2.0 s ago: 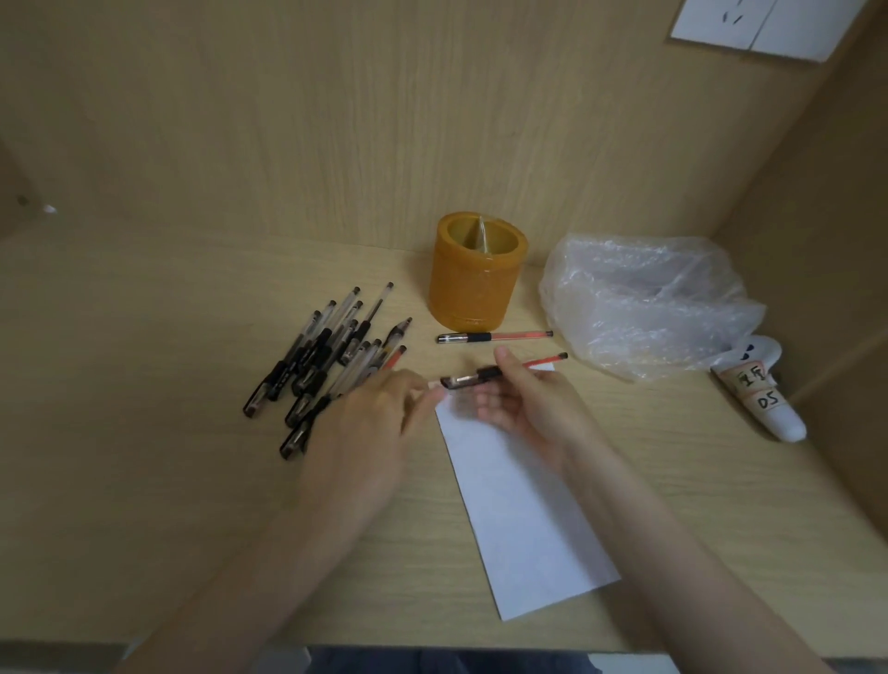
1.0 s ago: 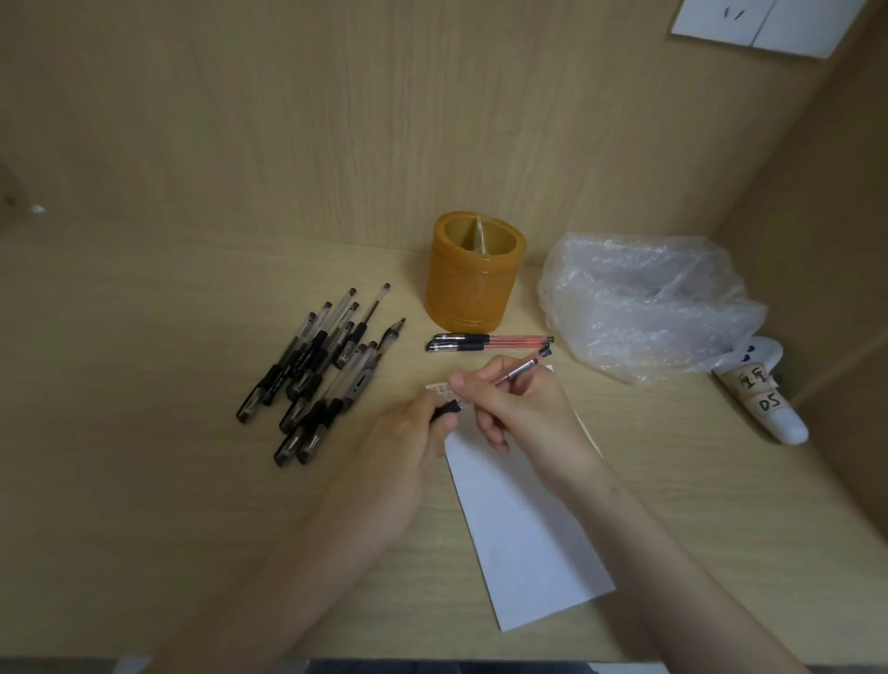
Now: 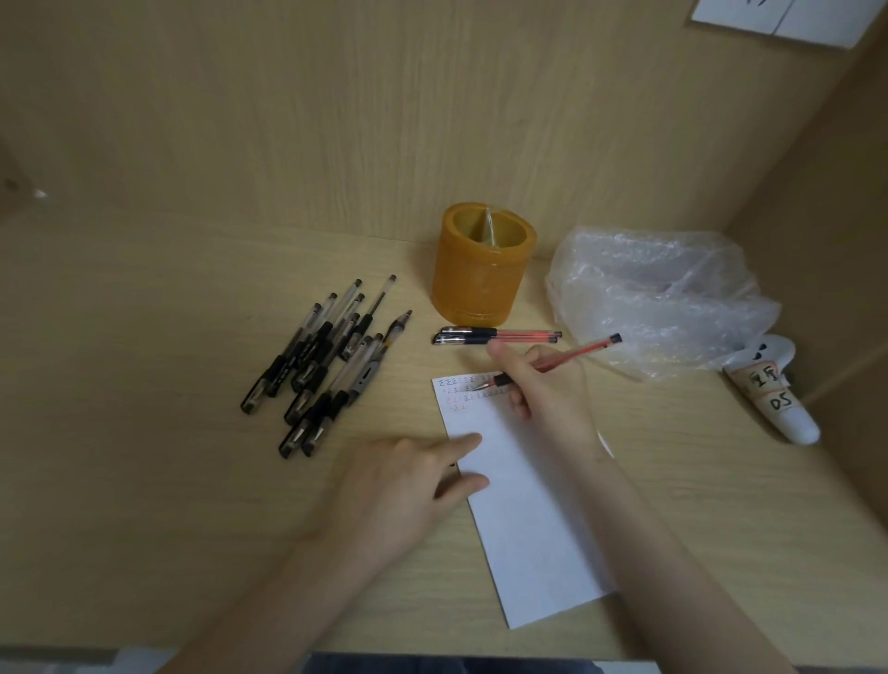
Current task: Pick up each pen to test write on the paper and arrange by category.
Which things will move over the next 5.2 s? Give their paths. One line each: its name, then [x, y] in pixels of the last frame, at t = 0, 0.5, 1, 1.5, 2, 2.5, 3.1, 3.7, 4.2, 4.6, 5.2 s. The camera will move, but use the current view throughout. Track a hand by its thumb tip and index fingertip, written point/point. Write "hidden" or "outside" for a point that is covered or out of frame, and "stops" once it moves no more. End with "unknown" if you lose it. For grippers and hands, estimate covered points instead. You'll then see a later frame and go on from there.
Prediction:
red gel pen with black grip: [541, 366] [537, 369] [533, 369] [535, 369] [533, 368] [533, 369] [540, 368] [561, 366] [518, 403] [503, 414] [507, 361]
gray retractable pen: [377, 356] [377, 356] [377, 356] [377, 356] [377, 356] [377, 356] [377, 356] [377, 356] [377, 356] [377, 356] [391, 342]
left hand: [499, 469]/[493, 416] [501, 464]/[496, 409] [499, 460]/[494, 407] [501, 460]/[496, 406] [502, 466]/[496, 413] [502, 465]/[496, 412] [500, 466]/[495, 410] [444, 438]/[463, 383] [472, 450]/[457, 349] [458, 443]/[452, 470] [396, 368]/[387, 350]
right hand: [493, 341]/[517, 380] [495, 364]/[503, 387] [488, 366]/[498, 389] [491, 365]/[500, 390] [492, 368]/[503, 390] [488, 374]/[498, 392] [497, 368]/[510, 388] [525, 349]/[517, 376] [485, 390]/[502, 420] [472, 408]/[485, 444] [493, 335]/[475, 358]

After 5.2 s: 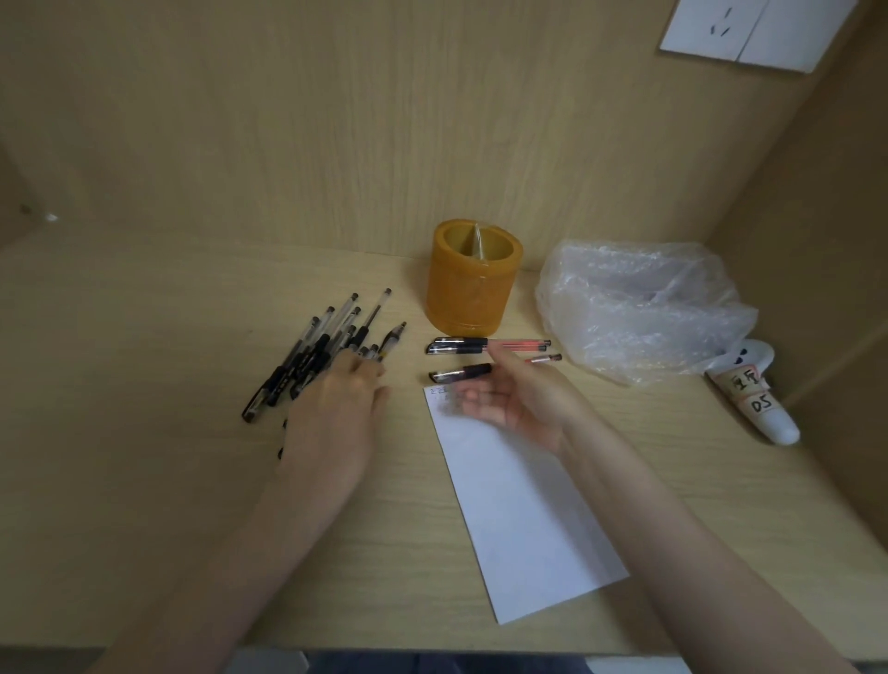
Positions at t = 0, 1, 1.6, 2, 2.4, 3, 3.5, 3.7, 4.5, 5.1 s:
red gel pen with black grip: [495, 368] [483, 355] stops
gray retractable pen: [383, 350] [531, 384] [551, 396] [516, 365] stops
left hand: [389, 377]/[381, 360] [465, 441]/[464, 434] [466, 488]/[469, 461] stops
right hand: [481, 344]/[465, 366] [581, 310]/[553, 359] [546, 328]/[514, 329] [482, 347]/[476, 363] [471, 364]/[472, 380] [480, 372]/[492, 399] stops

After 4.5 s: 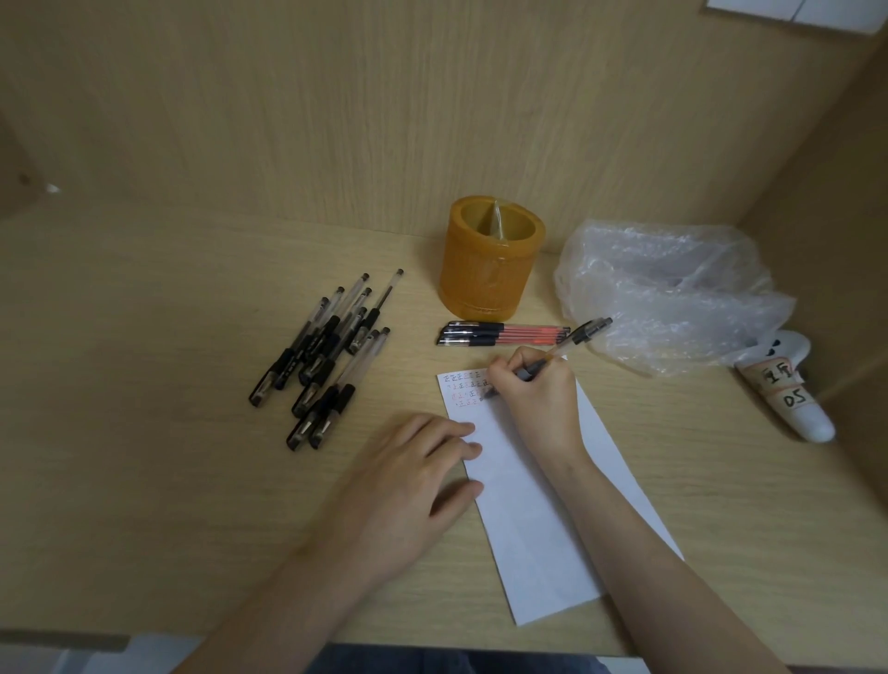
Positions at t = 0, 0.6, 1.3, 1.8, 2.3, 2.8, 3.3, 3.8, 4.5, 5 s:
gray retractable pen: [547, 359] [543, 358] [582, 349] [590, 406] [552, 357] [508, 349] [497, 349] stops
clear gel pen with black grip: [350, 388] [350, 388] [350, 388] [350, 388] [350, 388] [350, 388] [368, 382] [510, 403] [540, 390] [557, 348]
left hand: [484, 483]/[483, 452] [484, 483]/[483, 453] [484, 485]/[481, 455] [484, 486]/[483, 453] [466, 455]/[462, 435] [333, 429]/[334, 404] [341, 420]/[337, 412] [465, 414]/[472, 412] [493, 438]/[480, 415] [508, 471]/[492, 402]
right hand: [495, 363]/[507, 390] [492, 364]/[507, 391] [548, 308]/[532, 307] [614, 318]/[614, 377] [566, 326]/[533, 350] [527, 343]/[507, 351] [529, 358]/[503, 359] [461, 385]/[483, 416] [512, 368]/[512, 380] [490, 331]/[521, 371]

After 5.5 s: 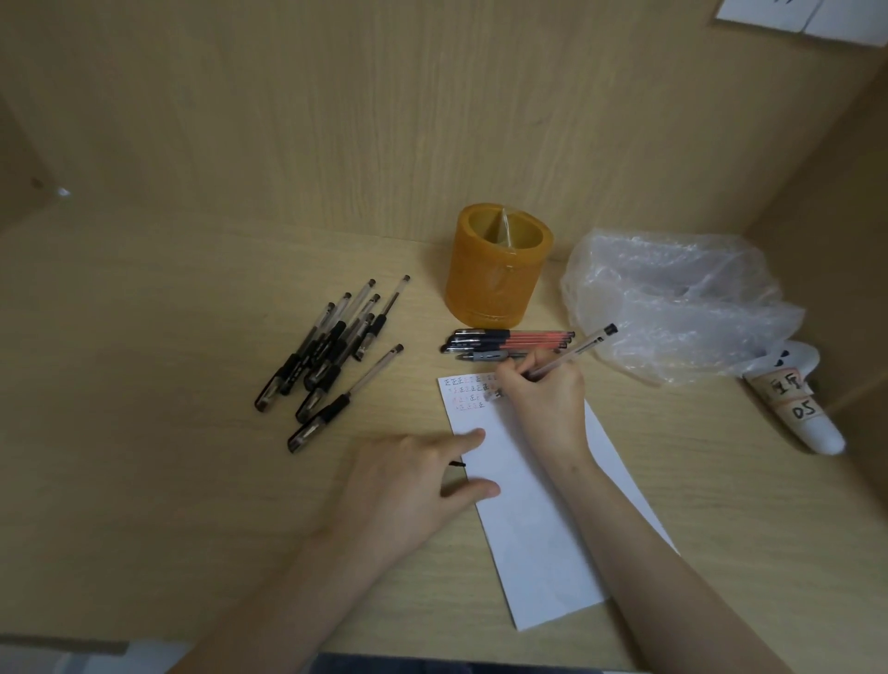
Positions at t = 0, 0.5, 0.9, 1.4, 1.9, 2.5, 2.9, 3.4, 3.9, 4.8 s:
clear gel pen with black grip: [549, 366] [548, 364] [549, 364] [552, 364] [554, 363] [607, 371] [599, 421] [579, 427] [607, 436] [681, 289]
left hand: [514, 477]/[500, 406] [511, 477]/[496, 406] [509, 478]/[493, 410] [511, 480]/[495, 411] [509, 479]/[493, 411] [454, 433]/[472, 386] [472, 441]/[490, 371] [498, 434]/[492, 456] [527, 440]/[512, 468] [482, 416]/[502, 416]
right hand: [509, 364]/[514, 390] [503, 363]/[511, 389] [505, 367]/[516, 390] [505, 367]/[515, 389] [506, 371]/[523, 391] [561, 330]/[553, 359] [530, 383]/[573, 418] [519, 407]/[508, 418] [539, 406]/[535, 445] [710, 258]/[703, 260]

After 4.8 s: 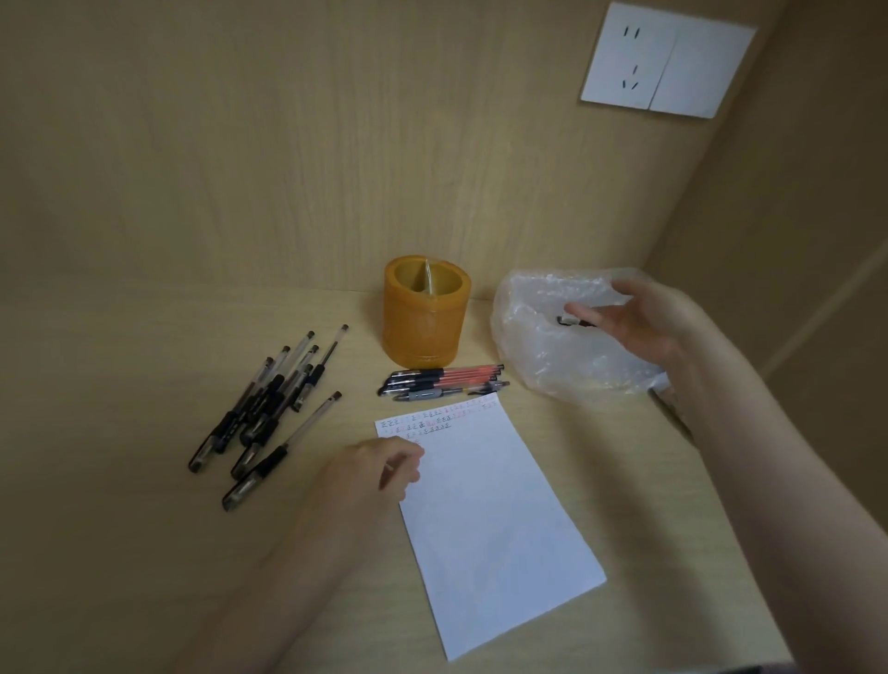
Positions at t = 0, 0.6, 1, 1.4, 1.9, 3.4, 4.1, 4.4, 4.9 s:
clear gel pen with black grip: [282, 450] [312, 440] [412, 425] [430, 440] [486, 396] [470, 397] [470, 398] [469, 398] [508, 388]
left hand: [411, 452]/[430, 451] [295, 464]/[301, 440] [401, 443]/[399, 438] [411, 461]/[424, 469] [444, 509]/[437, 448] stops
right hand: [602, 292]/[602, 293] [457, 401]/[435, 412] [417, 399]/[393, 406] [403, 439]/[422, 451] [461, 380]/[437, 394] [435, 399]/[439, 424] [435, 400]/[442, 426] [435, 402]/[444, 426] [465, 359]/[477, 390]

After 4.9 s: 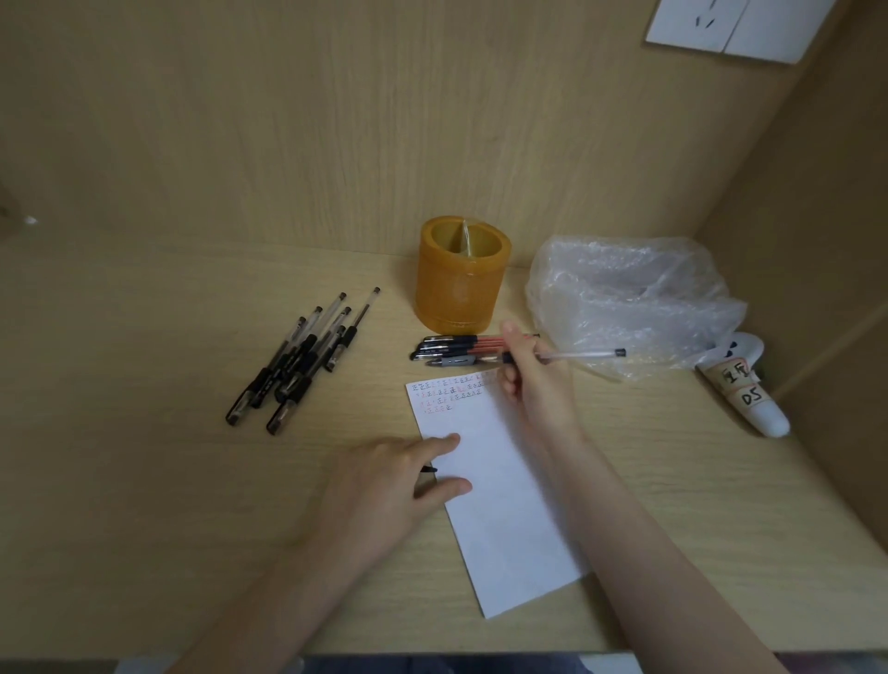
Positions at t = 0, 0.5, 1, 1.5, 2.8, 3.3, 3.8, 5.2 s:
clear gel pen with black grip: [549, 356] [536, 404] [506, 418] [510, 408] hidden hidden hidden hidden
black-ink gel pen with clear barrel: [352, 329] [352, 329] [352, 329] [352, 329] [355, 327] [375, 355] [478, 405] [514, 366]
left hand: [480, 479]/[469, 421] [433, 439]/[449, 385] [455, 449]/[466, 421] [465, 435]/[465, 451] [350, 361]/[342, 337] [349, 374]/[342, 371] [443, 417]/[448, 428] [479, 471]/[473, 419]
right hand: [503, 325]/[514, 357] [494, 381]/[526, 415] [464, 413]/[481, 428] [488, 408]/[479, 416] [538, 336]/[512, 331] [469, 392]/[452, 406] [444, 393]/[457, 427] [465, 356]/[483, 391]

